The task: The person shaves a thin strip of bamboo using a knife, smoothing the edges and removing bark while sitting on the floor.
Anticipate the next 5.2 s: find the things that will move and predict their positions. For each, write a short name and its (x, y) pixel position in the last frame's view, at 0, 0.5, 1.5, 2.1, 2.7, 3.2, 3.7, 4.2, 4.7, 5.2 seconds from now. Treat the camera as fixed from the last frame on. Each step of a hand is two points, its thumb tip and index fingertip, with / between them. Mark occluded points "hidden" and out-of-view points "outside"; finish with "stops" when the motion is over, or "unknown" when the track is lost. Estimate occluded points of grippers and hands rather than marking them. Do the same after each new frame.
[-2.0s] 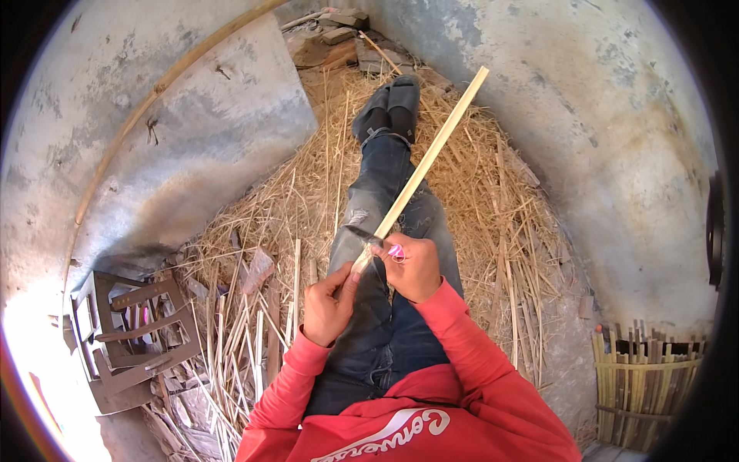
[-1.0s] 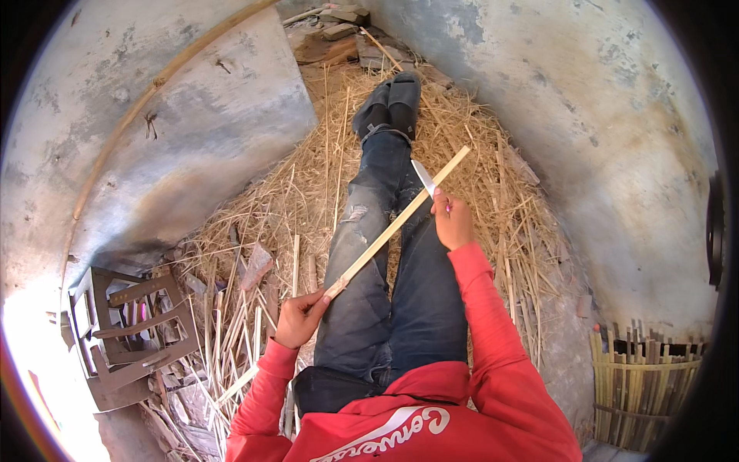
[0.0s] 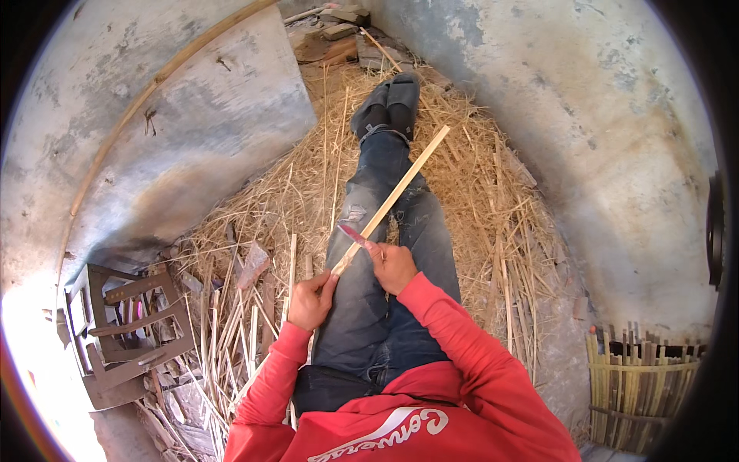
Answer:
long flat bamboo strip: (342, 266) (320, 287) (296, 310) (318, 295) (328, 288) (351, 256) (321, 245) (336, 252) (352, 255) (343, 251)
knife with pink handle: (364, 241) (404, 204) (404, 206) (427, 190) (372, 234) (367, 247) (407, 235) (396, 236) (382, 238) (361, 254)
left hand: (334, 279)/(328, 274) (309, 302)/(307, 295) (285, 325)/(281, 317) (304, 311)/(301, 304) (320, 304)/(316, 296) (340, 270)/(335, 271) (311, 267)/(305, 259) (327, 273)/(321, 266) (341, 276)/(335, 270) (335, 272)/(332, 264)
right hand: (369, 244)/(378, 260) (408, 205)/(412, 210) (404, 207)/(407, 223) (423, 192)/(421, 204) (374, 237)/(382, 252) (372, 248)/(379, 269) (410, 249)/(420, 226) (425, 262)/(431, 253) (364, 250)/(373, 242) (352, 258)/(360, 258)

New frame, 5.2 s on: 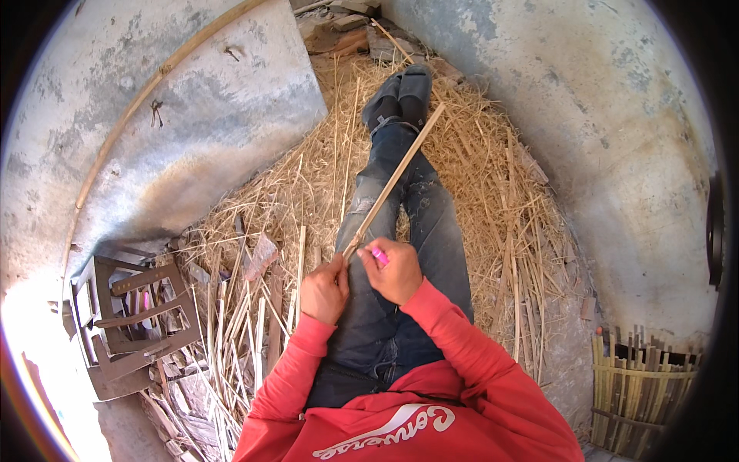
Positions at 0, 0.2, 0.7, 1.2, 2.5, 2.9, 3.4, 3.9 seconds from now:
long flat bamboo strip: (353, 245) (356, 250) (355, 247) (361, 246) (337, 287) (298, 335) (302, 324) (327, 299)
knife with pink handle: (372, 248) (398, 221) (381, 241) (393, 233) (384, 238) (408, 209) (433, 177) (395, 216)
left hand: (345, 266)/(341, 258) (347, 269)/(345, 263) (345, 266)/(344, 260) (353, 267)/(350, 258) (327, 305)/(334, 310) (285, 352)/(293, 351) (286, 337)/(298, 342) (312, 315)/(323, 319)
right hand: (362, 253)/(370, 253) (381, 237)/(390, 237) (364, 255)/(372, 258) (371, 251)/(380, 249) (384, 230)/(399, 240) (456, 162)/(455, 177) (436, 177)/(432, 187) (403, 216)/(407, 232)

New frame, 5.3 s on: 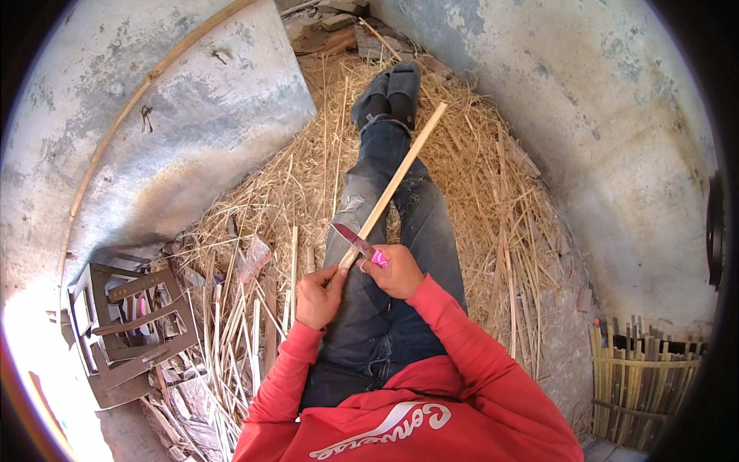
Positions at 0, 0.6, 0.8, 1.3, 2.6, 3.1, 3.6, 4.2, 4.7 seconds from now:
long flat bamboo strip: (351, 255) (289, 224) (297, 210) (329, 277) (322, 277) (344, 266) (350, 255) (356, 269) (361, 274)
knife with pink handle: (365, 247) (363, 303) (411, 232) (476, 185) (414, 200) (393, 219) (404, 215) (375, 246) (394, 247)
left hand: (343, 272)/(338, 266) (291, 241)/(286, 238) (289, 230)/(287, 227) (318, 292)/(313, 285) (308, 289)/(304, 286) (332, 279)/(327, 276) (337, 276)/(331, 271) (342, 288)/(335, 283) (348, 290)/(344, 281)
right hand: (362, 264)/(367, 263) (362, 326)/(364, 324) (399, 245)/(399, 245) (477, 193)/(470, 197) (425, 204)/(426, 219) (399, 226)/(400, 239) (402, 227)/(401, 252) (388, 253)/(392, 273) (380, 259)/(386, 266)

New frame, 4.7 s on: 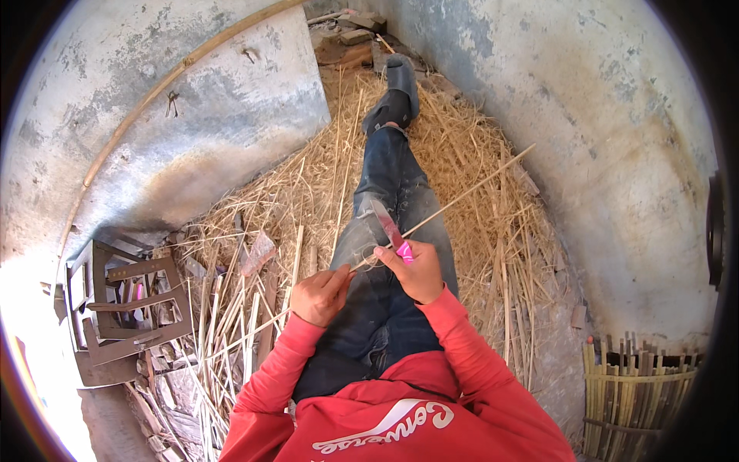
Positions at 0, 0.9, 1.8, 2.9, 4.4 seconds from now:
long flat bamboo strip: (364, 263) (369, 265) (375, 290) (366, 291) (347, 310)
knife with pink handle: (396, 239) (443, 213) (424, 215) (399, 238) (391, 249)
left hand: (350, 278)/(347, 269) (352, 284)/(348, 286) (353, 333)/(373, 301) (368, 311)/(369, 289) (343, 327)/(347, 297)
right hand: (383, 249)/(388, 258) (416, 233)/(430, 223) (403, 227)/(403, 240) (387, 239)/(410, 250) (384, 254)/(401, 259)

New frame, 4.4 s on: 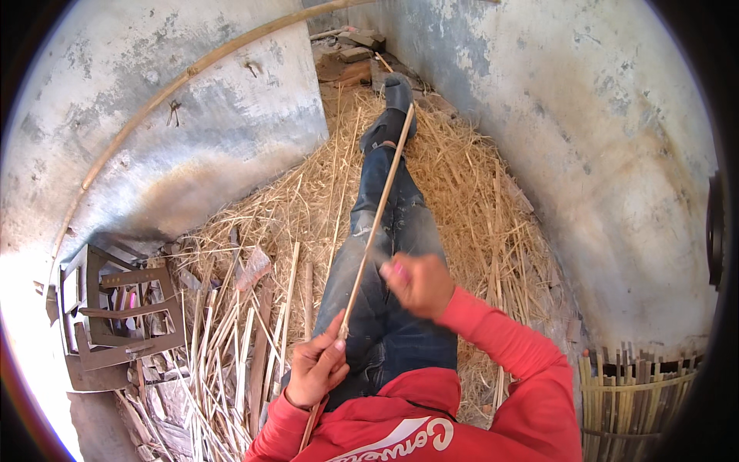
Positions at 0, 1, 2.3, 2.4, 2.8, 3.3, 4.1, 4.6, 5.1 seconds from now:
long flat bamboo strip: (345, 327) (346, 339) (339, 335) (349, 344) (360, 336) (357, 329) (338, 300) (343, 303) (347, 308)
knife with pink handle: (390, 267) (412, 153) (389, 205) (428, 147) (442, 147) (410, 179) (348, 281) (373, 221) (402, 194)
left hand: (341, 344)/(345, 314) (335, 362)/(345, 332) (332, 354)/(339, 325) (343, 362)/(349, 332) (356, 360)/(363, 332) (354, 348)/(363, 324) (334, 325)/(342, 300) (338, 323)/(351, 300) (337, 321)/(357, 303)
right hand: (383, 272)/(400, 277) (404, 169)/(424, 190) (383, 209)/(401, 220) (429, 154)/(442, 180) (449, 145)/(446, 159) (414, 178)/(417, 196) (360, 266)/(367, 271) (377, 226)/(376, 243) (396, 200)/(406, 219)

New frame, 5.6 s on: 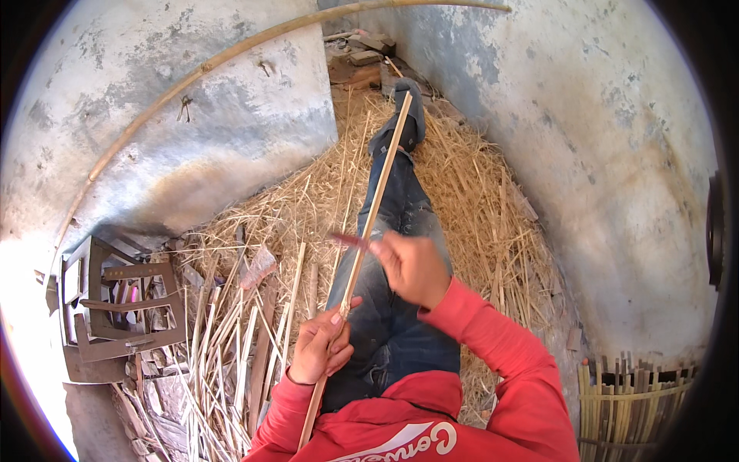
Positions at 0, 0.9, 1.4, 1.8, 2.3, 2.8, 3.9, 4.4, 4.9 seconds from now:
long flat bamboo strip: (345, 306) (349, 303) (346, 311) (346, 325) (349, 315) (345, 315) (344, 298) (344, 301) (349, 302)
knife with pink handle: (366, 245) (378, 207) (374, 223) (396, 195) (387, 201) (378, 210) (349, 277) (346, 288) (373, 271)
left hand: (336, 314)/(359, 302) (340, 315)/(362, 302) (338, 323)/(353, 305) (344, 346)/(346, 324) (352, 333)/(351, 308) (350, 331)/(348, 307) (351, 321)/(343, 300) (352, 320)/(338, 294) (365, 323)/(345, 288)
right hand: (377, 245)/(391, 254) (387, 211)/(398, 229) (382, 225)/(396, 236) (398, 197)/(410, 211) (399, 206)/(410, 223) (393, 209)/(400, 221) (359, 273)/(364, 281) (355, 283)/(359, 291) (355, 294)/(368, 295)

